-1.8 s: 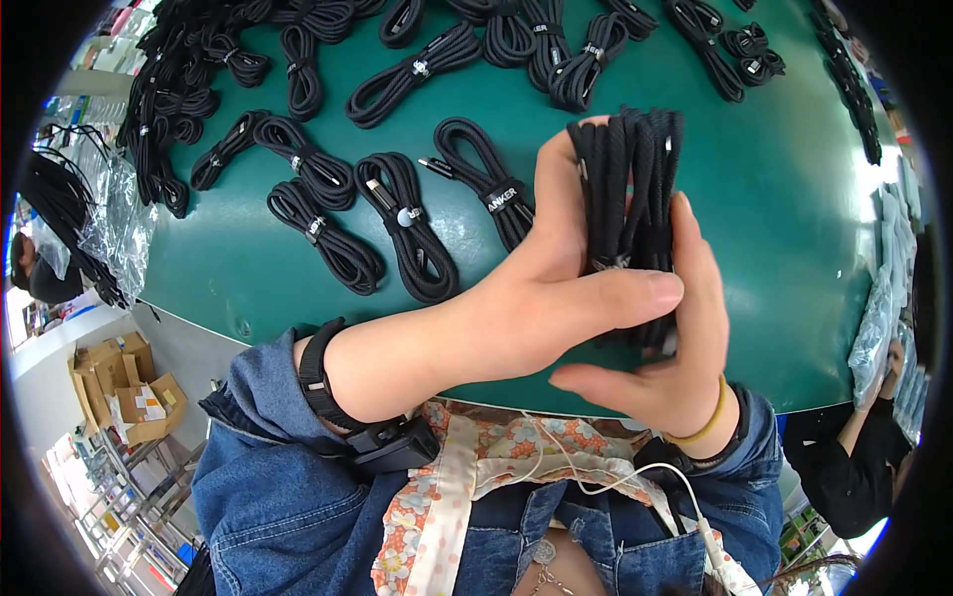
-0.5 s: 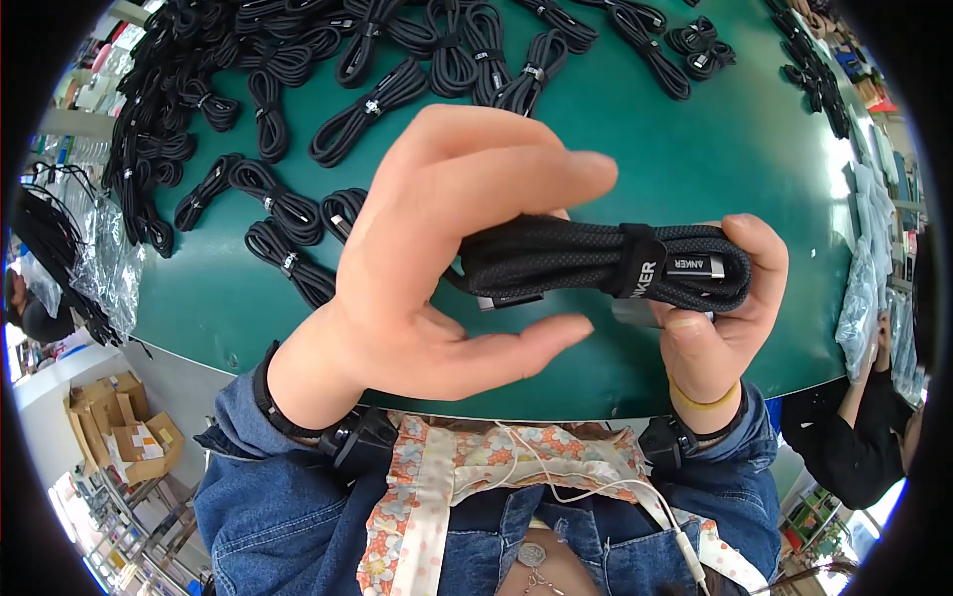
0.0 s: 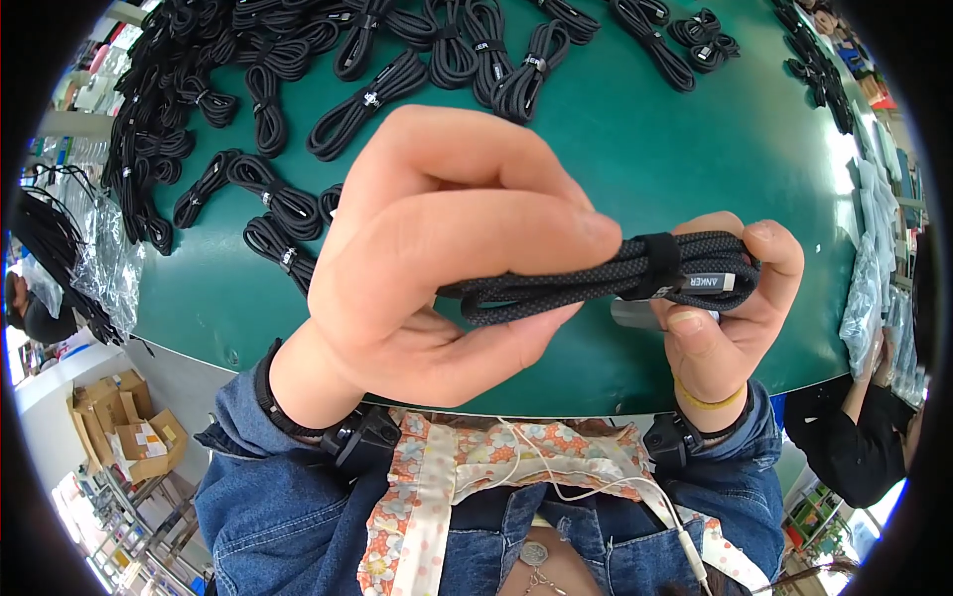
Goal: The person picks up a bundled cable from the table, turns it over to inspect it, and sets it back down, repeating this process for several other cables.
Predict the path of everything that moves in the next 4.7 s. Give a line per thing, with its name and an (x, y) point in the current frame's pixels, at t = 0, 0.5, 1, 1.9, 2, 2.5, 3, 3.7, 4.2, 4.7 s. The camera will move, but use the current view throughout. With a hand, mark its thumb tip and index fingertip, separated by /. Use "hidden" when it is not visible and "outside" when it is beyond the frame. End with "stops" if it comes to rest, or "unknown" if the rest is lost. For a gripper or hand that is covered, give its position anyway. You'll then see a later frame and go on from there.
black bundled cable: (610, 274) (600, 252) (609, 243) (613, 284) (602, 268) (826, 100) hidden hidden hidden hidden
black bundled cable: (331, 201) (331, 201) (331, 201) (331, 201) (331, 201) (331, 201) (422, 273) (619, 227) (615, 237) (611, 236)
small flat gray tool: (637, 313) (642, 311) (647, 311) (639, 336) (637, 337) (753, 252) (695, 278) (660, 320) (652, 317) (647, 318)
left hand: (543, 289)/(590, 214) (564, 316)/(570, 175) (539, 298)/(557, 150) (509, 209)/(550, 235) (499, 167)/(545, 238) (377, 251)/(421, 193) (406, 256)/(435, 233) (554, 321)/(566, 114) (540, 340)/(583, 146) (535, 337)/(573, 148)
right hand: (669, 332)/(736, 219) (683, 331)/(725, 202) (714, 317)/(715, 204) (785, 290)/(693, 285) (778, 278)/(684, 282) (836, 170)/(795, 134) (768, 164)/(722, 146) (727, 300)/(718, 175) (727, 305)/(746, 179) (720, 305)/(729, 179)

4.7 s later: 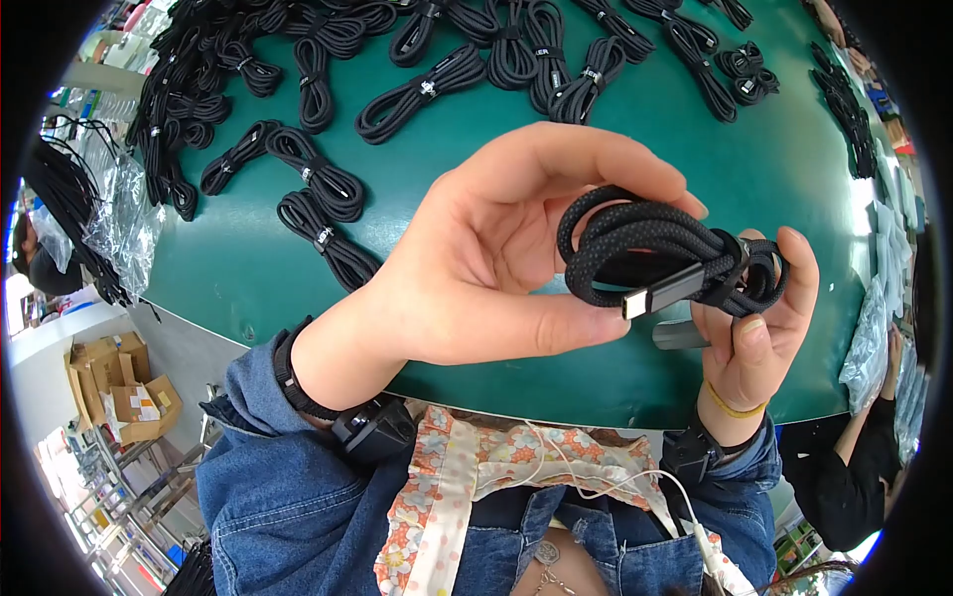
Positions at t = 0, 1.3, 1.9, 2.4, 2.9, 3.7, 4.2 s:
black bundled cable: (670, 256) (661, 265) (661, 274) (661, 284) (647, 296) (851, 145) hidden
black bundled cable: (588, 79) (588, 79) (588, 79) (588, 79) (588, 79) (582, 150) (637, 248)
small flat gray tool: (681, 335) (687, 334) (678, 351) (677, 376) (694, 384) (692, 263) (758, 299)
left hand: (589, 343)/(662, 174) (617, 289)/(634, 219) (607, 180)/(603, 257) (605, 188)/(598, 278) (598, 185)/(572, 276) (554, 189)/(547, 169) (598, 230)/(605, 134)
right hand: (750, 331)/(766, 214) (782, 311)/(719, 272) (789, 262)/(707, 311) (786, 240)/(712, 307) (761, 258)/(720, 352) (727, 224)/(705, 194) (732, 282)/(700, 230)

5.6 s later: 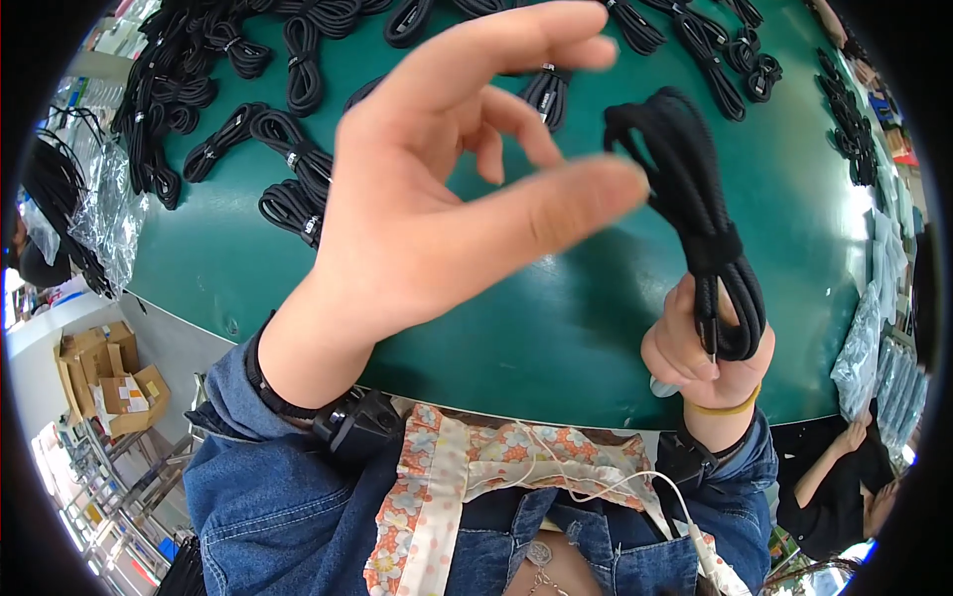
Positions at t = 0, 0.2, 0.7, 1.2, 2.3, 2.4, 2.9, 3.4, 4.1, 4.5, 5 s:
black bundled cable: (697, 223) (651, 241) (657, 235) (609, 277) hidden hidden hidden hidden hidden hidden hidden
black bundled cable: (546, 94) (546, 94) (546, 94) (546, 94) (692, 244) (686, 243) (681, 232) (671, 226) (690, 247) (658, 256) (834, 126)
black bundled cable: (362, 95) (362, 95) (362, 95) (362, 95) (362, 95) (362, 95) (362, 95) (362, 95) (362, 95) (362, 95) (443, 82)
small flat gray tool: (664, 383) (664, 390) (750, 327) (709, 302) (759, 315) (758, 319) (758, 321) (753, 314) (786, 338) (758, 339) (788, 282)
left hand: (595, 157)/(595, 47) (616, 171)/(619, 114) (602, 163)/(598, 165) (569, 153)/(557, 136) (586, 160)/(626, 183) (579, 158)/(624, 187) (556, 135)/(616, 166) (536, 123)/(598, 161) (617, 315)/(639, 120) (584, 188)/(596, 68) (441, 117)/(437, 63)
right hand: (734, 294)/(675, 290) (725, 287)/(650, 274) (773, 320)/(718, 218) (699, 259)/(648, 253) (799, 283)/(753, 220) (803, 291)/(753, 226) (803, 296)/(750, 234) (789, 268)/(739, 215) (767, 335)/(794, 233) (711, 336)/(731, 273) (829, 229)/(807, 186)

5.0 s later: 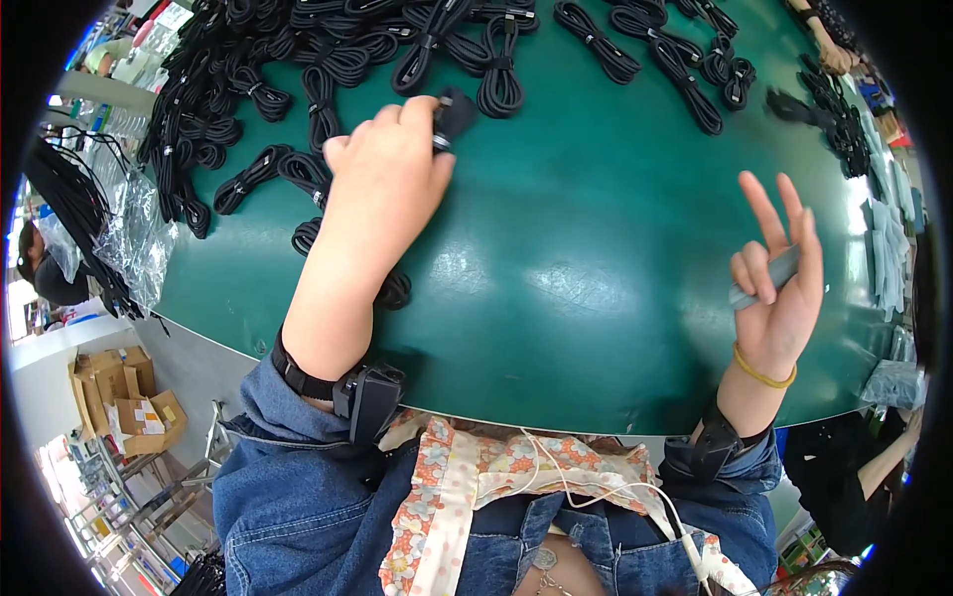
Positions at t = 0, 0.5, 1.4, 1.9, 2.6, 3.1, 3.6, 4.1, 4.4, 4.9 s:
black bundled cable: (444, 127) (642, 270) (640, 285) (647, 284) (641, 271) (647, 270) (759, 165) (784, 88) stops
pair of black bundled cables: (311, 209) (311, 209) (311, 209) (311, 209) (311, 209) (311, 209) (311, 209) (356, 249) (372, 271) (579, 223)
small flat gray tool: (768, 277) (730, 299) (730, 317) (733, 323) (717, 319) (741, 297) (758, 280) (750, 266) (743, 275) (727, 290)
left hand: (444, 158)/(438, 110) (585, 293)/(632, 239) (599, 313)/(619, 234) (602, 310)/(612, 227) (599, 244)/(596, 225) (545, 174)/(589, 257) (406, 166)/(410, 142) (320, 228)/(354, 192) (338, 275)/(362, 226) (601, 237)/(667, 196)
right hand: (802, 221)/(779, 184) (708, 277)/(677, 229) (768, 278)/(705, 226) (789, 294)/(715, 227) (752, 274)/(692, 272) (736, 254)/(682, 308) (796, 216)/(758, 202) (793, 212)/(756, 180) (787, 219)/(749, 195) (707, 259)/(678, 236)

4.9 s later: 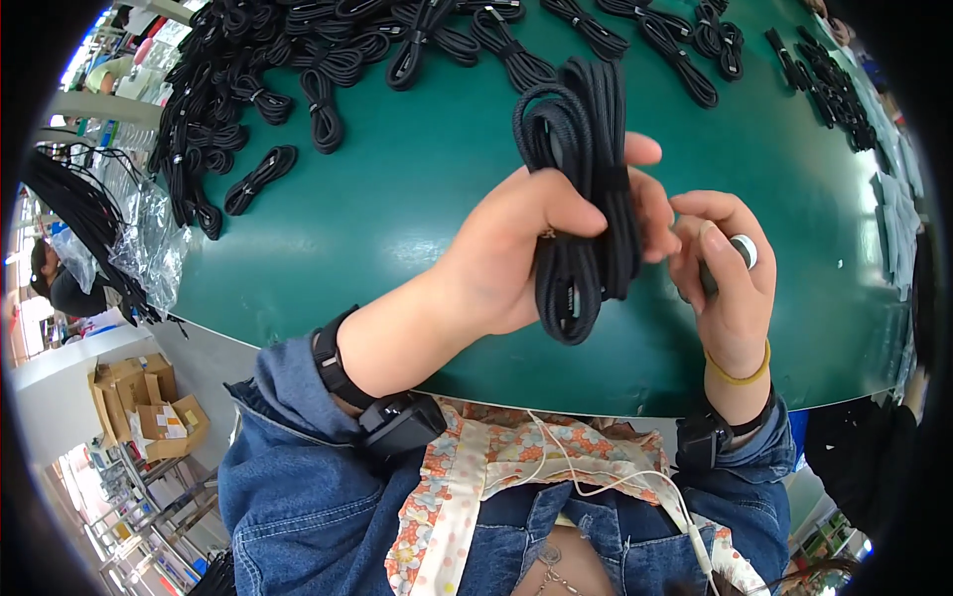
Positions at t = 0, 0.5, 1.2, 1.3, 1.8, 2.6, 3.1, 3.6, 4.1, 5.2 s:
pair of black bundled cables: (578, 201) (584, 219) (606, 229) (605, 225) (614, 231) (803, 77) stops
heap of black bundled cables: hidden hidden hidden hidden hidden outside outside (379, 9) (508, 82) (474, 123)
black bundled cable: (415, 40) (415, 40) (415, 40) (415, 40) (415, 40) (415, 40) (415, 40) (415, 40) (586, 179) (565, 272)
small flat gray tool: (730, 259) (679, 302) (688, 316) (689, 335) (680, 319) (735, 200) (690, 229) (690, 230) (678, 216) (648, 222)
left hand: (586, 204)/(655, 163) (575, 185)/(636, 136) (597, 194)/(624, 136) (600, 209)/(621, 135) (612, 237)/(624, 148) (572, 196)/(577, 155) outside outside (485, 13)/outside (345, 148)/(308, 107)
right hand: (706, 228)/(676, 208) (620, 303)/(630, 240) (630, 318)/(644, 261) (631, 313)/(645, 263) (620, 335)/(652, 267) (719, 175)/(751, 141) (677, 214)/(690, 183) (673, 211)/(683, 177) (661, 203)/(669, 179) (622, 210)/(632, 168)

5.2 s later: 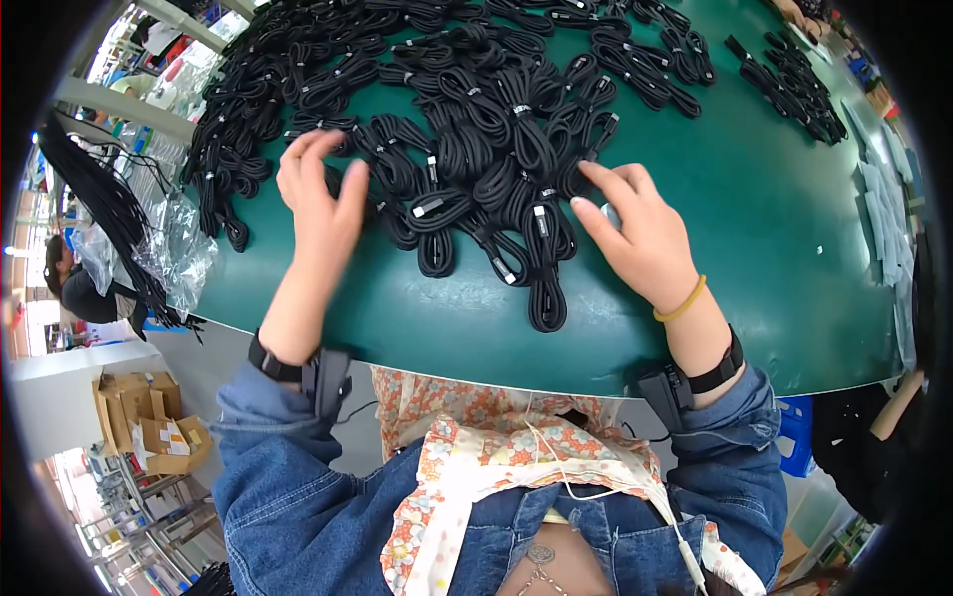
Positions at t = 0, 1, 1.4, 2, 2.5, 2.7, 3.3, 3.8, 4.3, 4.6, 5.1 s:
black bundled cable: (543, 265) (617, 238) (652, 247) (655, 219) (612, 192) (589, 176) (717, 91) (717, 81) hidden hidden hidden
black bundled cable: (587, 153) (587, 153) (587, 153) (587, 153) (587, 153) (587, 153) (587, 153) (603, 157) (555, 176) (562, 188) (561, 191)
small flat gray tool: (610, 218) (683, 224) (719, 234) (723, 224) (693, 223) (683, 234) (738, 215) (627, 222) (667, 268) (671, 270) (683, 269)
left hand: (364, 168)/(335, 133) (604, 331)/(605, 331) (607, 336)/(609, 337) (604, 310)/(618, 312) (607, 271)/(595, 199) (561, 203)/(592, 190) (586, 198)/(589, 172) (574, 209)/(585, 195) (567, 202)/(571, 129) (578, 233)/(584, 146) (579, 227)/(582, 140)
right hand: (586, 208)/(594, 176) (643, 233)/(635, 154) (674, 281)/(692, 137) (695, 246)/(702, 136) (684, 210)/(665, 177) (685, 192)/(656, 221) (765, 166)/(740, 160) (617, 212)/(619, 190) (633, 243)/(629, 219) (634, 256)/(646, 215) (629, 269)/(661, 219)

